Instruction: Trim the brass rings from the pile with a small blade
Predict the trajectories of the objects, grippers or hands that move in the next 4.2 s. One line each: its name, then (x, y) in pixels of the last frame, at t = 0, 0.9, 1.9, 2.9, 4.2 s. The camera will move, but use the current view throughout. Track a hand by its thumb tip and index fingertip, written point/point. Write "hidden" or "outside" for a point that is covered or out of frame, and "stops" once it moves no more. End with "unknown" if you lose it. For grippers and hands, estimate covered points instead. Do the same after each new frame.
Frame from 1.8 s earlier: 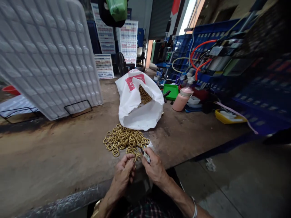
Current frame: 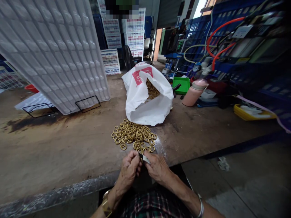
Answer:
small blade with white taped handle: (145, 159) (155, 144) (147, 152) (143, 157) (149, 150)
bunch of brass rings: hidden (131, 169) hidden hidden (124, 163)
left hand: (140, 153)/(140, 160) (136, 156)/(137, 156) (138, 154)/(141, 159) (136, 153)/(137, 161) (128, 152)/(127, 154)
right hand: (148, 163)/(142, 161) (157, 147)/(155, 144) (141, 150)/(142, 157) (143, 160)/(140, 161) (147, 152)/(146, 149)

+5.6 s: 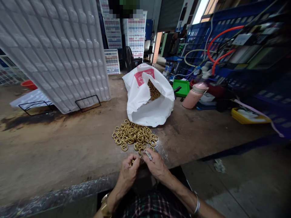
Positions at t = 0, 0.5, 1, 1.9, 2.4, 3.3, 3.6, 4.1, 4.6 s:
small blade with white taped handle: (149, 155) (148, 155) (147, 156) (142, 161) (141, 162) (145, 160) (146, 158) (148, 157) (162, 148)
brass ring: (140, 157) (141, 157) (140, 158) (136, 158) (135, 160) (135, 165) (137, 163) (136, 164) (126, 187)
left hand: (140, 157)/(139, 164) (141, 157)/(141, 163) (140, 158)/(140, 165) (138, 156)/(138, 164) (137, 158)/(137, 168) (136, 164)/(137, 173) (136, 163)/(138, 172) (133, 163)/(135, 171) (127, 185)/(127, 195)
right hand: (143, 154)/(144, 158) (142, 153)/(146, 160) (142, 155)/(145, 161) (146, 164)/(142, 161) (148, 166)/(141, 157) (137, 159)/(140, 166) (139, 158)/(142, 166) (142, 156)/(142, 162) (160, 147)/(159, 147)

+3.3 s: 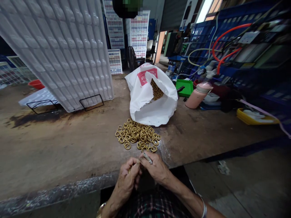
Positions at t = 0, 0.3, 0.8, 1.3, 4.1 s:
small blade with white taped handle: (148, 159) (149, 156) (151, 156) (165, 147) (175, 108)
brass ring: (139, 162) (140, 161) (139, 162) (130, 184) hidden
left hand: (139, 161)/(140, 171) (140, 161)/(141, 170) (136, 161)/(138, 168) (130, 182)/(130, 192) unknown
right hand: (140, 157)/(143, 164) (143, 157)/(146, 164) (145, 154)/(145, 160) (163, 146)/(162, 146) (172, 108)/(174, 108)

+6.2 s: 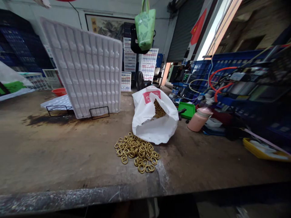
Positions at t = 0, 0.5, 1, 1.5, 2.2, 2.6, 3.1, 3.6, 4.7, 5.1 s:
small blade with white taped handle: hidden (172, 178) (169, 159) (162, 161) (161, 161) (164, 164) (136, 184) (135, 185) (141, 175) (144, 173)
brass ring: hidden hidden hidden hidden (116, 147) (122, 158) (130, 175) (130, 177) (131, 176) (134, 177)
brass ring: hidden hidden hidden hidden hidden (114, 156) (116, 162) stops

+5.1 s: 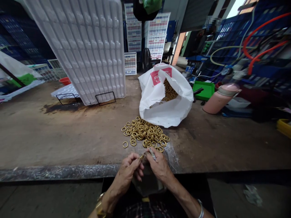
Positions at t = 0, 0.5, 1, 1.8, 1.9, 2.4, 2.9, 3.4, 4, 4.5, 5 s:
small blade with white taped handle: (152, 154) (146, 161) (137, 158) (123, 143) (123, 145) (120, 153) (136, 154) (154, 160) (149, 161) (149, 158) (151, 151)
brass ring: (142, 157) (139, 157) (132, 165) (108, 168) (104, 170) hidden hidden hidden hidden hidden (135, 176)
brass ring: (126, 144) (126, 144) (126, 144) (120, 150) (120, 151) (116, 156) (128, 162) (143, 164) (142, 158) (143, 162) (139, 164)
left hand: (141, 157)/(141, 163) (142, 158)/(141, 164) (132, 167)/(135, 174) (108, 156)/(110, 160) (107, 155)/(109, 159) (113, 153)/(116, 156) (122, 161)/(124, 166) (144, 163)/(144, 173) (142, 155)/(143, 163) (145, 162)/(144, 170) (141, 161)/(142, 158)
right hand: (147, 152)/(146, 157) (148, 164)/(143, 164) (143, 162)/(138, 161) (126, 146)/(124, 142) (127, 147)/(125, 144) (113, 154)/(114, 155) (128, 156)/(133, 165) (145, 159)/(146, 163) (151, 164)/(147, 166) (155, 163)/(148, 159) (152, 151)/(150, 147)

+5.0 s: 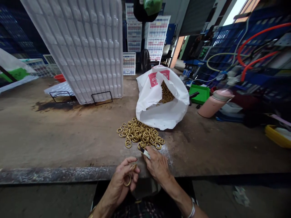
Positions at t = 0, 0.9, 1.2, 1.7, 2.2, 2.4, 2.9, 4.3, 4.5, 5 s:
small blade with white taped handle: (146, 153) (147, 154) (145, 157) (144, 157) (137, 163) (136, 163) (138, 156) (129, 149) (135, 151) (135, 154)
brass ring: hidden (138, 161) (135, 161) (134, 162) (130, 160) (129, 160) (130, 162) hidden hidden hidden
brass ring: hidden hidden hidden hidden hidden hidden hidden (126, 153) (127, 160) (126, 162)
left hand: (134, 164)/(136, 161) (135, 163)/(139, 157) (135, 163)/(138, 166) (133, 161)/(134, 170) (131, 158)/(132, 164) (131, 158)/(132, 164) (129, 162)/(129, 170) (118, 157)/(120, 154) (123, 161)/(127, 156) (125, 160)/(127, 163)
right hand: (147, 154)/(145, 150) (139, 158)/(140, 158) (137, 157)/(139, 164) (137, 156)/(138, 162) (139, 166)/(135, 166) (139, 166)/(135, 165) (140, 161)/(137, 159) (130, 151)/(126, 150) (129, 156)/(129, 157) (128, 155)/(131, 162)

